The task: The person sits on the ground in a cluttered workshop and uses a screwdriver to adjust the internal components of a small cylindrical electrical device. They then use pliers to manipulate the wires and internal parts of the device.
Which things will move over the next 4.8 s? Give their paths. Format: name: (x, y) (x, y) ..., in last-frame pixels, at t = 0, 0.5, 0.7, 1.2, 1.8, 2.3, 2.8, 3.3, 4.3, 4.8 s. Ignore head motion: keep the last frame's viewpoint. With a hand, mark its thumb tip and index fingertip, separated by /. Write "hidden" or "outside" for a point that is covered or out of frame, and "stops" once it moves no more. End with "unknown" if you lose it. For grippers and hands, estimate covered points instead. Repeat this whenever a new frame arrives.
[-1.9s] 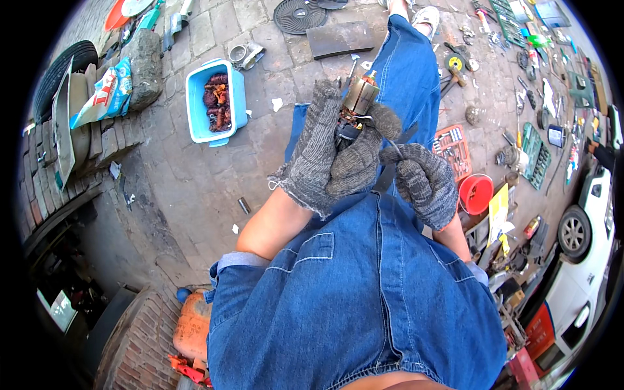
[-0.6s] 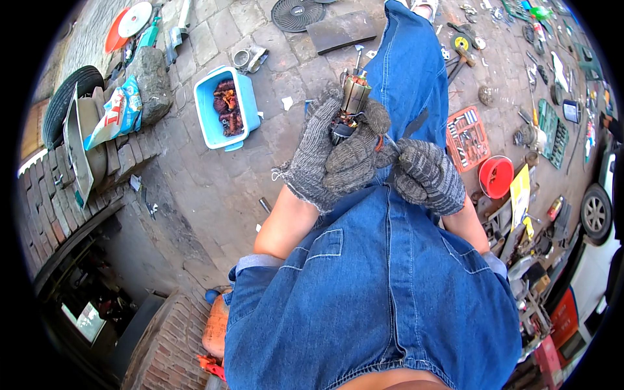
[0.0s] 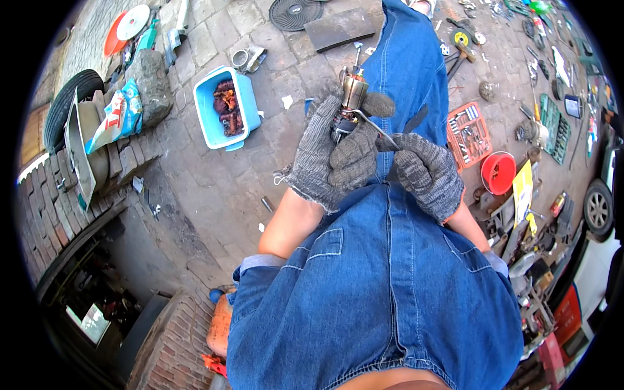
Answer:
small motor armature with copper windings: (350, 101) (347, 106) (346, 107) (349, 109) (337, 100) (342, 104) (364, 117) (367, 120) (368, 122) (362, 114)
bent screwdriver with black and yellow handle: (394, 144) (395, 149) (395, 150) (396, 149) (381, 145) (439, 129) (401, 81) (411, 82) (421, 90) (451, 145)
left hand: (328, 88)/(385, 102) (318, 89)/(376, 114) (316, 89)/(375, 114) (315, 90)/(373, 110) (319, 86)/(361, 109) (310, 82)/(364, 119) (319, 91)/(380, 108) (324, 91)/(377, 107) (395, 160)/(370, 110) (394, 151)/(359, 96)
right hand: (396, 158)/(387, 142) (396, 169)/(392, 144) (395, 169)/(390, 144) (395, 169)/(390, 145) (380, 165)/(378, 145) (413, 142)/(416, 104) (379, 112)/(375, 82) (383, 113)/(381, 89) (384, 122)/(393, 87) (447, 152)/(429, 130)

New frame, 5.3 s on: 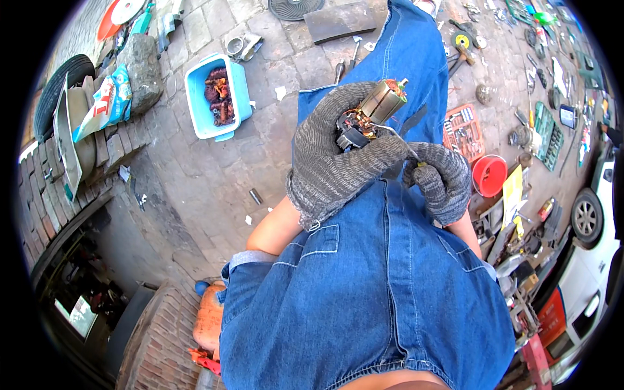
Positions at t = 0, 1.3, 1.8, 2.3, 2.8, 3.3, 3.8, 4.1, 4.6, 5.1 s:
small motor armature with copper windings: (372, 113) (367, 116) (363, 112) (386, 115) (377, 115) (380, 118) (377, 114) (372, 107) (369, 102) (368, 102)
bent screwdriver with black and yellow handle: (417, 160) (405, 167) (400, 162) (406, 150) (415, 156) (419, 160) (414, 157) (409, 159) (406, 154) (399, 156)
left hand: (400, 152)/(366, 91) (394, 139)/(372, 107) (393, 135)/(376, 108) (412, 157)/(384, 110) (407, 159)/(377, 105) (405, 156)/(376, 101) (400, 146)/(371, 102) (399, 139)/(367, 95) (392, 127)/(364, 94) (389, 126)/(364, 97)
right hand: (412, 170)/(400, 151) (400, 183)/(386, 165) (402, 173)/(384, 172) (410, 174)/(398, 164) (413, 175)/(407, 155) (413, 177)/(408, 156) (408, 171)/(406, 146) (404, 172)/(391, 160) (399, 168)/(389, 153) (395, 168)/(379, 162)

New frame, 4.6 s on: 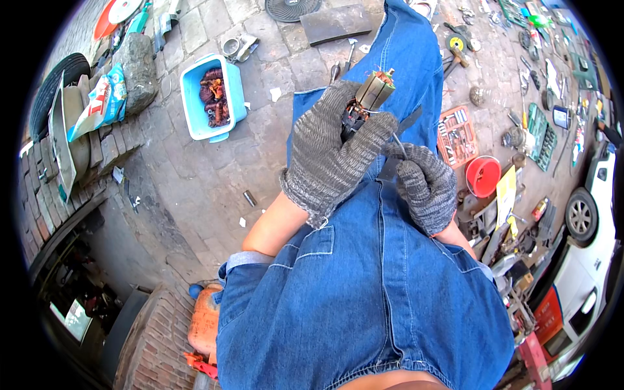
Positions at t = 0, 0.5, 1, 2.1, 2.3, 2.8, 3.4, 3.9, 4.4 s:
small motor armature with copper windings: (368, 101) (366, 101) (375, 99) (382, 109) (388, 111) (386, 107) (384, 113) (381, 109) (380, 106)
bent screwdriver with black and yellow handle: (404, 153) (397, 156) (407, 149) (420, 154) (422, 155) (424, 155) (417, 157) (412, 156) (404, 150)
left hand: (391, 126)/(363, 93) (388, 125)/(362, 97) (393, 132)/(369, 92) (396, 144)/(371, 97) (399, 147)/(377, 98) (399, 145)/(376, 95) (392, 148)/(373, 99) (400, 134)/(376, 95) (399, 128)/(374, 100)
right hand: (397, 167)/(387, 152) (393, 167)/(376, 162) (403, 164)/(392, 146) (416, 166)/(411, 145) (417, 170)/(413, 150) (417, 170)/(415, 149) (411, 171)/(405, 152) (401, 169)/(402, 144) (394, 160)/(396, 134)

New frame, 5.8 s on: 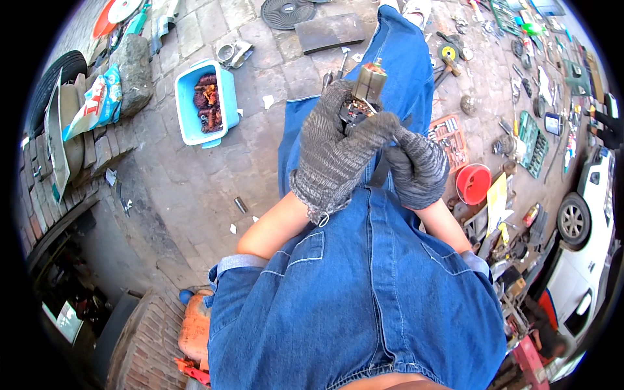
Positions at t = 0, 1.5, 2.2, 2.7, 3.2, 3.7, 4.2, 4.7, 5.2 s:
small motor armature with copper windings: (365, 94) (365, 99) (363, 84) (365, 92) (363, 98) (383, 109) (398, 106) (395, 111) (403, 121)
bent screwdriver with black and yellow handle: (389, 135) (388, 150) (405, 135) (403, 137) (398, 139) (415, 95) (431, 91) (432, 98) (442, 109)
left hand: (391, 121)/(367, 96) (384, 122)/(360, 98) (376, 119)/(356, 81) (375, 126)/(351, 85) (388, 135)/(356, 103) (389, 146)/(371, 106) (396, 142)/(364, 78) (394, 146)/(376, 96) (391, 146)/(377, 92)
right hand: (384, 155)/(388, 128) (380, 164)/(373, 148) (407, 152)/(382, 152) (406, 145)/(384, 150) (403, 146)/(387, 145) (404, 107)/(391, 97) (423, 96)/(406, 86) (422, 107)/(406, 87) (427, 120)/(411, 90)

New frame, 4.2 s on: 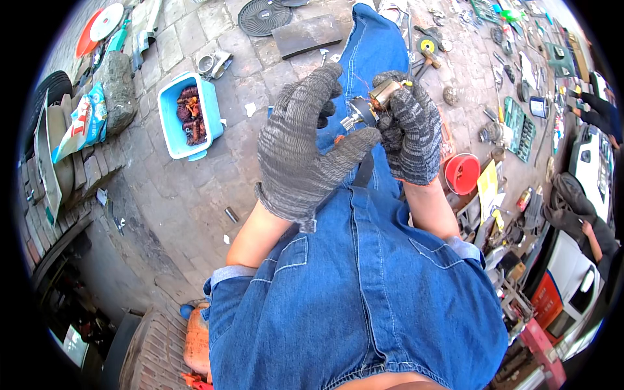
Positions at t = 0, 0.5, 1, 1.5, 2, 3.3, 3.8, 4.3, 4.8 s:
small motor armature with copper windings: (374, 101) (371, 107) (380, 116) (349, 89) (345, 87) (356, 97) (358, 104) (355, 105) (365, 116)
bent screwdriver with black and yellow handle: (407, 84) (408, 90) (419, 101) (412, 135) (393, 143) (413, 111) (447, 115) (465, 97) (418, 119)
left hand: (375, 138)/(337, 76) (373, 142)/(351, 94) (369, 142)/(352, 89) (354, 123)/(330, 85) (358, 124)/(327, 83) (364, 136)/(332, 88) (362, 135)/(339, 96) (363, 141)/(339, 95) (373, 145)/(362, 100)
right hand: (399, 90)/(382, 81) (398, 101)/(381, 82) (404, 113)/(387, 84) (410, 142)/(398, 117) (387, 153)/(380, 131) (383, 124)/(385, 104) (402, 119)/(402, 107) (429, 102)/(431, 77) (379, 125)/(383, 107)

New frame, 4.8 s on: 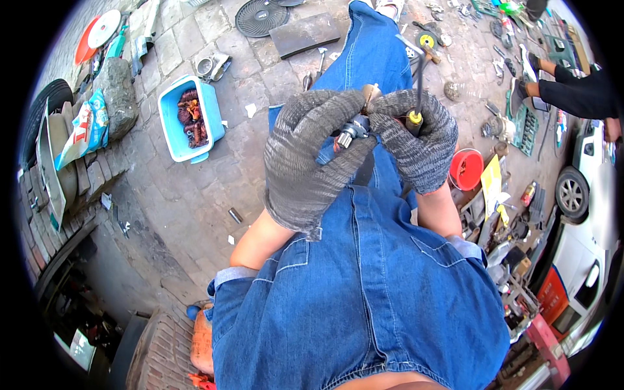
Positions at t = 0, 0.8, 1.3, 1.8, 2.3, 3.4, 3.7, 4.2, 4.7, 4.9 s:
small motor armature with copper windings: (361, 115) (317, 96) (294, 99) (321, 100) (332, 103) (332, 101) (334, 97) (357, 114) (347, 104) (346, 105)
bent screwdriver with black and yellow handle: (415, 116) (419, 95) (375, 102) (413, 97) (392, 115) (398, 140) (389, 151) (383, 148) (401, 150) (394, 152)
left hand: (369, 143)/(357, 99) (332, 121)/(304, 84) (303, 119)/(277, 92) (330, 125)/(297, 85) (333, 132)/(306, 94) (337, 137)/(304, 94) (345, 139)/(309, 94) (367, 149)/(333, 104) (361, 149)/(321, 103) (361, 153)/(318, 98)
right hand: (375, 123)/(379, 106) (394, 107)/(391, 102) (365, 122)/(375, 97) (386, 111)/(384, 94) (356, 127)/(366, 99) (380, 149)/(377, 132) (377, 159)/(374, 144) (371, 158)/(367, 142) (395, 155)/(378, 151) (388, 158)/(375, 152)

